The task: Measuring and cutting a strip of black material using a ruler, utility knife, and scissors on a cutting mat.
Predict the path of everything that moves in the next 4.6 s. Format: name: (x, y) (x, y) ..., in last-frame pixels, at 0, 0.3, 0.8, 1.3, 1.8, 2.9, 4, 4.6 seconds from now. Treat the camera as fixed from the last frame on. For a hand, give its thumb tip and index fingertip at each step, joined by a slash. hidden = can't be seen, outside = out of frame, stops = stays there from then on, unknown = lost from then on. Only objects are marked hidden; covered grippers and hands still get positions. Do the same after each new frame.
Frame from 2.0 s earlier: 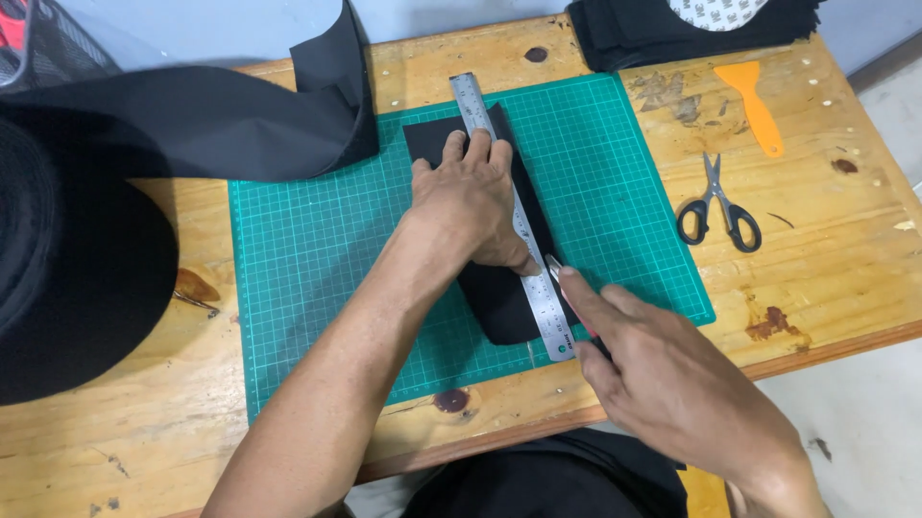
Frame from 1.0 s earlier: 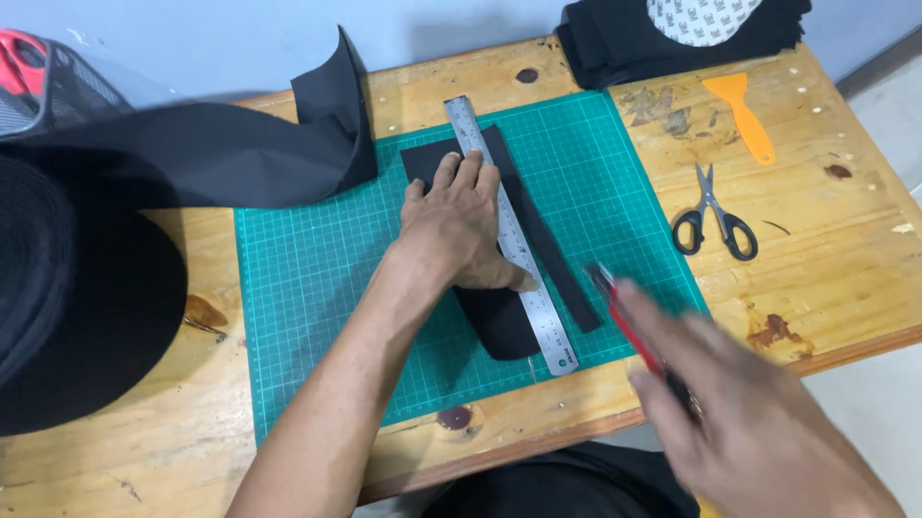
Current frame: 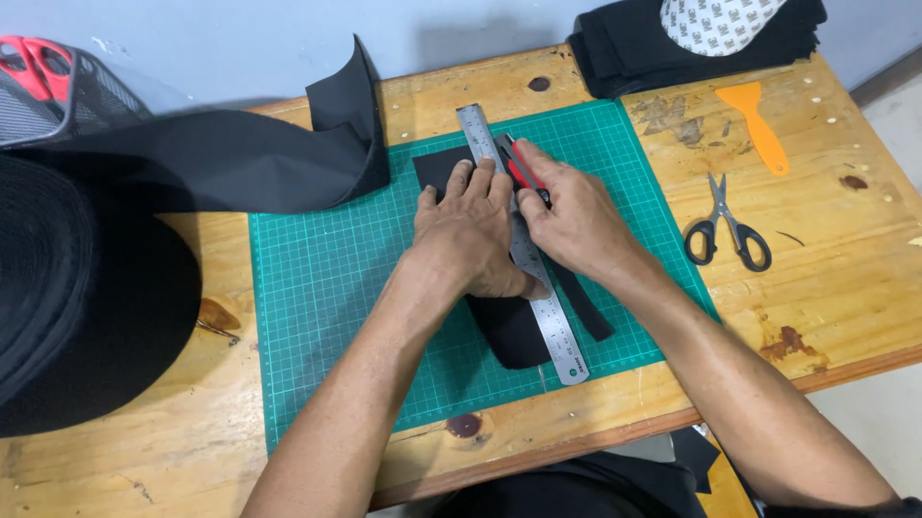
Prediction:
red utility knife: (526, 176) (522, 178) (521, 178) (518, 192) (537, 220) (520, 179) (591, 217) (534, 131)
thin black fabric strip: (575, 294) (575, 294) (575, 294) (575, 294) (575, 294) (575, 294) (617, 152) (644, 153)
right hand: (521, 190)/(513, 142) (518, 195)/(510, 140) (519, 193)/(507, 140) (523, 206)/(503, 150) (547, 225)/(533, 167) (519, 198)/(508, 143) (596, 240)/(580, 184) (535, 151)/(551, 145)

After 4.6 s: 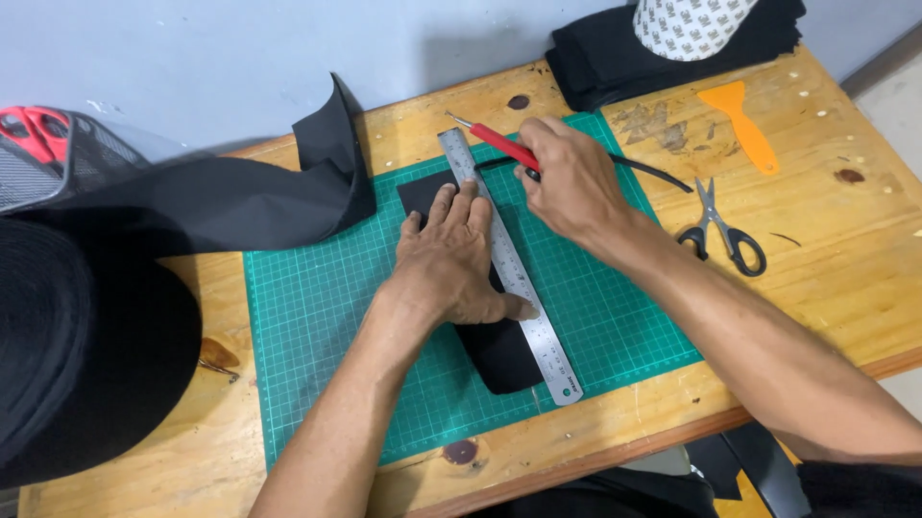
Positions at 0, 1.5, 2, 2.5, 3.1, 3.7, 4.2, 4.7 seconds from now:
red utility knife: (513, 150) (557, 196) (557, 196) (557, 196) (571, 173) (666, 213) stops
steel ruler: (509, 265) (503, 260) (503, 260) (503, 260) (503, 260) (503, 260) (555, 231) (630, 305)
rectangular black fabric piece: (490, 334) (470, 284) (472, 285) (470, 285) (470, 280) (473, 281) (481, 268) (463, 240)
thin black fabric strip: (625, 163) (595, 125) hidden hidden hidden hidden hidden hidden
black-handled scissors: (713, 227) (713, 227) (713, 227) (713, 227) (713, 227) (713, 227) (713, 227) (724, 244)
left hand: (534, 316)/(485, 204) (454, 244)/(386, 171) (450, 250)/(383, 175) (452, 250)/(387, 173) (452, 249)/(392, 177) (457, 244)/(389, 163) (441, 234)/(414, 214) (440, 192)/(442, 180)
right hand: (518, 168)/(531, 161) (648, 144)/(639, 131) unknown

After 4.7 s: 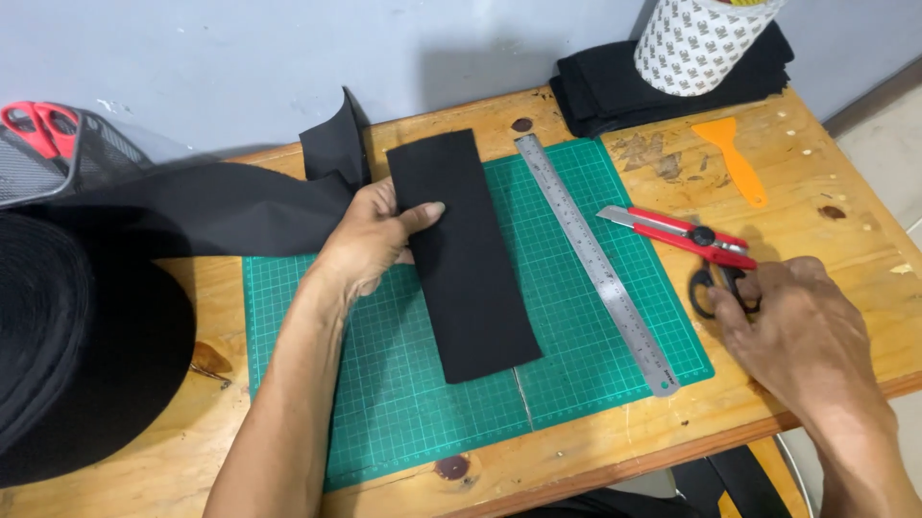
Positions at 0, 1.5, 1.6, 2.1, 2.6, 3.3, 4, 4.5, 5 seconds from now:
rectangular black fabric piece: (462, 256) (442, 171) (452, 161) (451, 185) (451, 178) (361, 128) (375, 135) stops
black-handled scissors: (716, 273) (502, 138) (518, 125) (542, 135) (544, 139) (408, 225) (387, 245) (365, 254) (362, 257)
left hand: (442, 208)/(444, 197) (453, 173)/(436, 138) (488, 204)/(468, 162) (490, 196)/(466, 156) (502, 205)/(474, 157) (419, 149)/(385, 105) (416, 150)/(388, 95) (417, 155)/(399, 105) (417, 151)/(399, 101)
right hand: (715, 293)/(749, 303) (496, 188)/(530, 154) (503, 177)/(540, 148) (515, 188)/(545, 164) (515, 190)/(545, 170) (498, 247)/(501, 269) (506, 242)/(498, 267) (495, 246)/(499, 271) (492, 249)/(498, 273)

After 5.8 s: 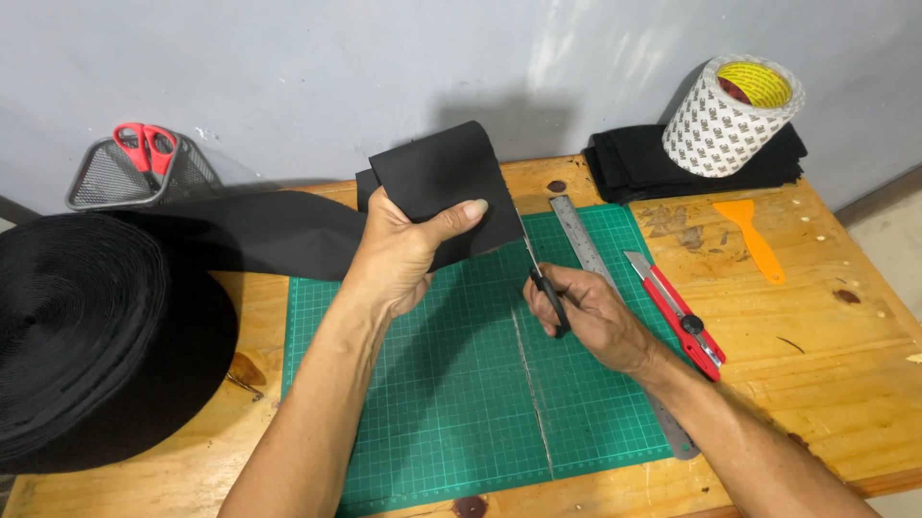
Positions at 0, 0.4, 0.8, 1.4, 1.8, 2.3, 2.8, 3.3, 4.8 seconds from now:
rectangular black fabric piece: (449, 184) (448, 184) (451, 184) (455, 190) (460, 194) (467, 197) (472, 201) (462, 193) (442, 179)
left hand: (483, 207)/(467, 159) (482, 207)/(466, 158) (486, 209)/(469, 160) (490, 213)/(475, 166) (495, 217)/(482, 173) (501, 223)/(490, 180) (507, 224)/(498, 185) (496, 216)/(480, 175) (477, 201)/(456, 159)
right hand: (531, 293)/(535, 317) (536, 289)/(537, 316) (533, 290)/(537, 315) (531, 289)/(539, 315) (530, 287)/(539, 314) (530, 286)/(539, 312) (533, 284)/(541, 311) (544, 278)/(544, 307) (535, 283)/(544, 313)

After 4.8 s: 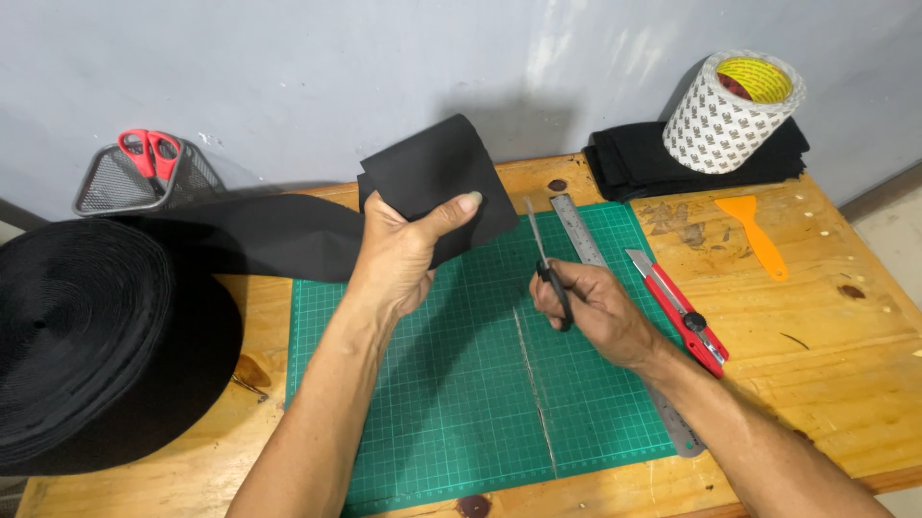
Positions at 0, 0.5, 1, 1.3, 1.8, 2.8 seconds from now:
rectangular black fabric piece: (441, 181) (492, 219) (473, 206) (458, 198) (469, 215) (473, 225)
black-handled scissors: (546, 265) (595, 236) (586, 231) (548, 264) (550, 271) (551, 271)
left hand: (476, 202)/(455, 161) (533, 238)/(518, 201) (503, 210)/(479, 175) (483, 201)/(460, 164) (497, 214)/(477, 176) (496, 224)/(480, 188)
right hand: (534, 284)/(544, 313) (558, 261)/(564, 258) (558, 258)/(547, 269) (544, 288)/(543, 308) (541, 293)/(546, 315) (540, 293)/(548, 317)

